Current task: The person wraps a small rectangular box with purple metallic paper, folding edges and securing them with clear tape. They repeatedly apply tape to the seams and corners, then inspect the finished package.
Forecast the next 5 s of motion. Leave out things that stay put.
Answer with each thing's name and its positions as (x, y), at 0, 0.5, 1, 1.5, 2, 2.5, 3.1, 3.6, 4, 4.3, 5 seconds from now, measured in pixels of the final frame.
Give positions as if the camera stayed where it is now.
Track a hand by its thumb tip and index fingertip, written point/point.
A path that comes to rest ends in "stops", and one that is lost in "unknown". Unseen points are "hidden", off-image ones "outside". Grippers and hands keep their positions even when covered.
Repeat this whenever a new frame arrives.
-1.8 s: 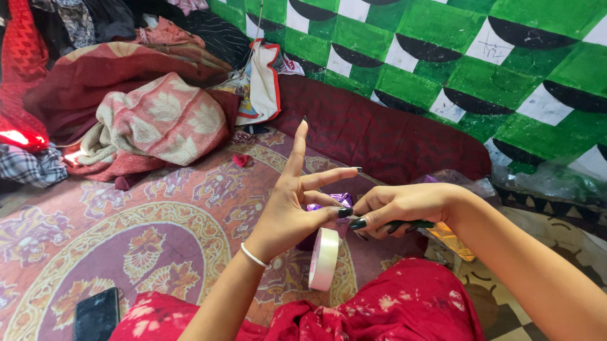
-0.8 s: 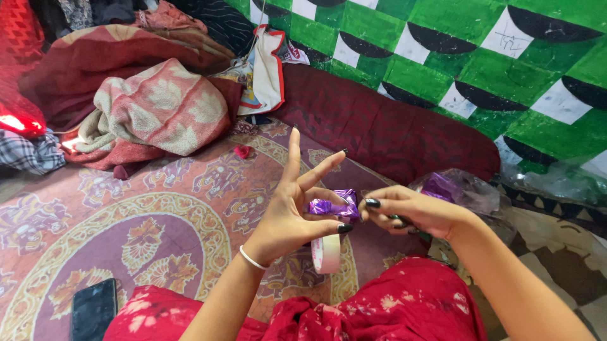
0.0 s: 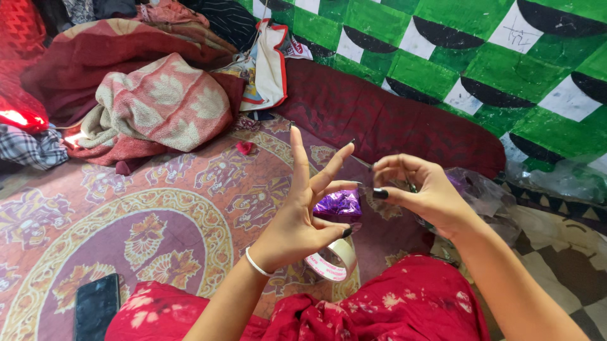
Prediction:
roll of clear tape: (330, 260) (326, 257) (279, 249) (282, 251) (311, 261) (315, 250) (323, 269) (314, 272) (318, 278) (317, 273) (328, 266)
small green-handled thread snips: (406, 185) (398, 172) (379, 193) (380, 211) (367, 227) (403, 207) (384, 194) (378, 190) (385, 191) (375, 194) (397, 220)
left hand: (343, 225)/(286, 129) (336, 224)/(296, 131) (301, 225)/(285, 152) (295, 208)/(273, 158) (296, 191)/(296, 164) (302, 187)/(304, 173) (325, 199)/(339, 224) (331, 204)/(327, 202) (330, 205)/(324, 201) (325, 209)/(323, 210) (323, 200)/(311, 172)
right hand: (382, 191)/(377, 171) (369, 179)/(371, 151) (368, 188)/(372, 186) (367, 187)/(366, 185) (340, 209)/(333, 204) (388, 187)/(387, 185) (360, 188)/(358, 192) (358, 189)/(356, 188) (369, 170)/(364, 170) (358, 194)/(354, 188) (389, 190)/(381, 184)

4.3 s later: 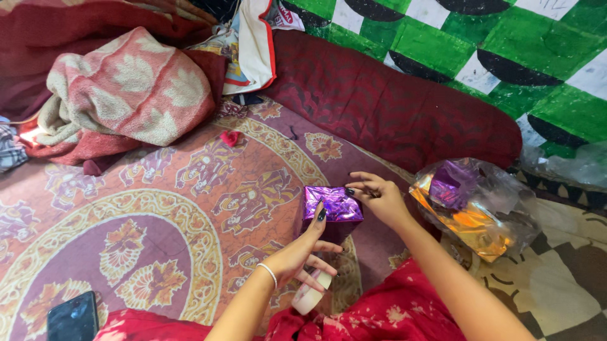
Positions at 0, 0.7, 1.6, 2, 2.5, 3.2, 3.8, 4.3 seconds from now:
roll of clear tape: (311, 292) (322, 295) (317, 302) (295, 266) (316, 273) (329, 266) outside (316, 328)
small green-handled thread snips: (376, 194) (402, 226) (370, 289) (354, 287) (355, 276) (356, 254) (429, 282) (424, 245)
left hand: (319, 219)/(317, 215) (313, 220)/(300, 178) (314, 242)/(244, 117) (288, 207)/(190, 100) (309, 255)/(339, 236) (343, 276)/(364, 269) (328, 255)/(264, 118) (332, 248)/(284, 96)
right hand: (356, 194)/(351, 187) (392, 192)/(383, 184) (371, 257)/(348, 249) (320, 281)/(335, 230) (324, 272)/(326, 275) (331, 258)/(336, 237) (377, 274)/(359, 275) (368, 261)/(370, 263)

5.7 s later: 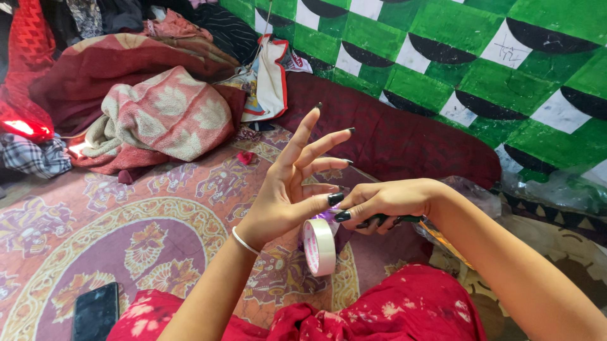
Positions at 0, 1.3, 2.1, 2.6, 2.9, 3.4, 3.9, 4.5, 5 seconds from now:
purple foil-wrapped box: (328, 222) (328, 222) (328, 222) (328, 222) (328, 222) (338, 197) (337, 188) (315, 226) (332, 213)
roll of clear tape: (319, 246) (329, 249) (313, 305) (332, 298) (323, 263) (276, 247) (248, 214) (229, 232) (249, 195)
small green-handled thread snips: (381, 218) (382, 231) (381, 243) stops
left hand: (331, 201)/(313, 109) (319, 240)/(321, 206) (315, 283)/(321, 276) (339, 281)/(341, 272) (321, 263)/(320, 254) (260, 229)/(263, 224) (250, 213)/(228, 204) (267, 212)/(232, 198) (311, 239)/(240, 174)
right hand: (350, 218)/(341, 219) (359, 234)/(370, 240) (372, 215)/(376, 197) (334, 215)/(325, 213) (378, 182)/(380, 174) (351, 221)/(378, 163) (367, 245)/(391, 290) (374, 271)/(424, 206) (355, 251)/(395, 182)

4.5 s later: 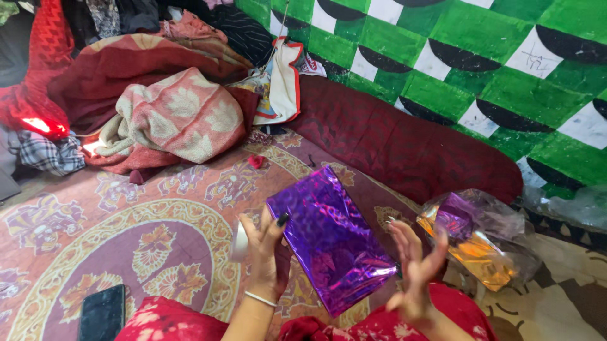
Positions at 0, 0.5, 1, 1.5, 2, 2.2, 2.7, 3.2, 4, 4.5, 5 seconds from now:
purple foil-wrapped box: (330, 240) (350, 229) (356, 234) (369, 221) (372, 211) (373, 205) (368, 205) (375, 199) (360, 229) (359, 234) (359, 234)
roll of clear tape: (241, 241) (264, 207) (268, 203) (271, 208) (278, 208) (280, 195) (274, 206) (278, 195) (301, 182) (298, 225) (294, 216)
left hand: (281, 223)/(246, 205) (328, 257)/(255, 183) (337, 258)/(260, 188) (359, 250)/(264, 197) (367, 240)/(272, 192) (373, 235)/(277, 183) (368, 233)/(271, 189) (365, 224)/(276, 178) (298, 188)/(288, 173) (287, 204)/(282, 203) (289, 195)/(288, 190)
right hand: (394, 293)/(449, 226) (371, 268)/(416, 196) (425, 234)/(413, 230) (412, 231)/(406, 222) (407, 217)/(405, 207) (409, 211)/(407, 203) (404, 209)/(426, 193) (406, 194)/(396, 180) (370, 252)/(382, 214) (373, 252)/(384, 204) (397, 270)/(405, 245)

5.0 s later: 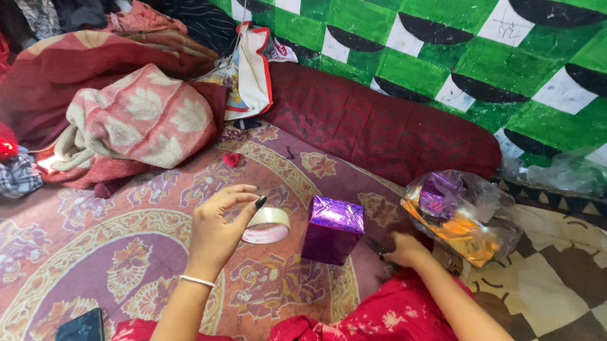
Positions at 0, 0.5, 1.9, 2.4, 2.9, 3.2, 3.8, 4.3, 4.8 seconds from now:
roll of clear tape: (265, 225) (287, 235) (323, 265) (328, 284) (334, 293) (318, 287) (309, 285) (292, 278) (301, 268)
small green-handled thread snips: (379, 250) (389, 250) (384, 253) (383, 260) (379, 258) (408, 247) (354, 213) (357, 186) (336, 193)
left hand: (256, 204)/(255, 198) (278, 207)/(277, 201) (311, 213)/(319, 208) (324, 231)/(331, 226) (330, 232)/(339, 227) (313, 230)/(322, 218) (315, 238)/(323, 225) (310, 242)/(299, 208) (320, 226)/(312, 208)
right hand: (385, 260)/(391, 233) (393, 253)/(391, 245) (371, 244)/(365, 251) (369, 247)/(381, 260) (363, 243)/(378, 259) (384, 237)/(387, 243) (334, 216)/(333, 218) (348, 199)/(343, 193) (331, 210)/(324, 206)

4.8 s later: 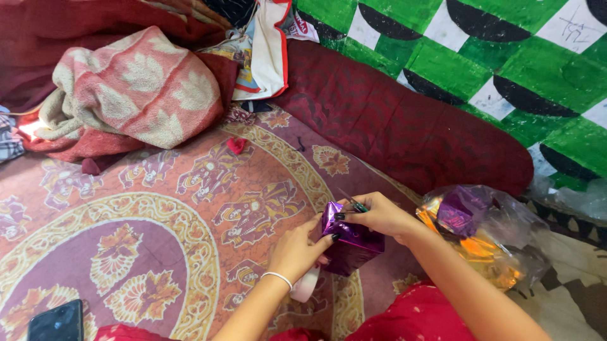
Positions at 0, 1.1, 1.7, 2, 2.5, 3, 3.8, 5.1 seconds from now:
purple foil-wrapped box: (349, 240) (347, 236) (348, 239) (346, 239) (347, 241) (355, 274) stops
roll of clear tape: (305, 283) (309, 280) (308, 279) (307, 280) (302, 284) (288, 303) (345, 276) outside
small green-handled thread snips: (357, 205) (354, 203) (348, 198) (345, 198) (356, 198) (383, 273) (387, 277) (428, 290)
left hand: (332, 239)/(323, 214) (333, 233)/(319, 209) (334, 235)/(309, 206) (334, 236)/(300, 203) (331, 243)/(294, 214) (293, 264)/(253, 191) (329, 231)/(254, 154) (369, 279)/(319, 140)
right hand: (345, 219)/(336, 213) (338, 214)/(342, 177) (331, 211)/(341, 198) (330, 211)/(340, 201) (337, 216)/(339, 200) (359, 275)/(367, 257) (354, 281)/(372, 251) (410, 295)/(416, 305)

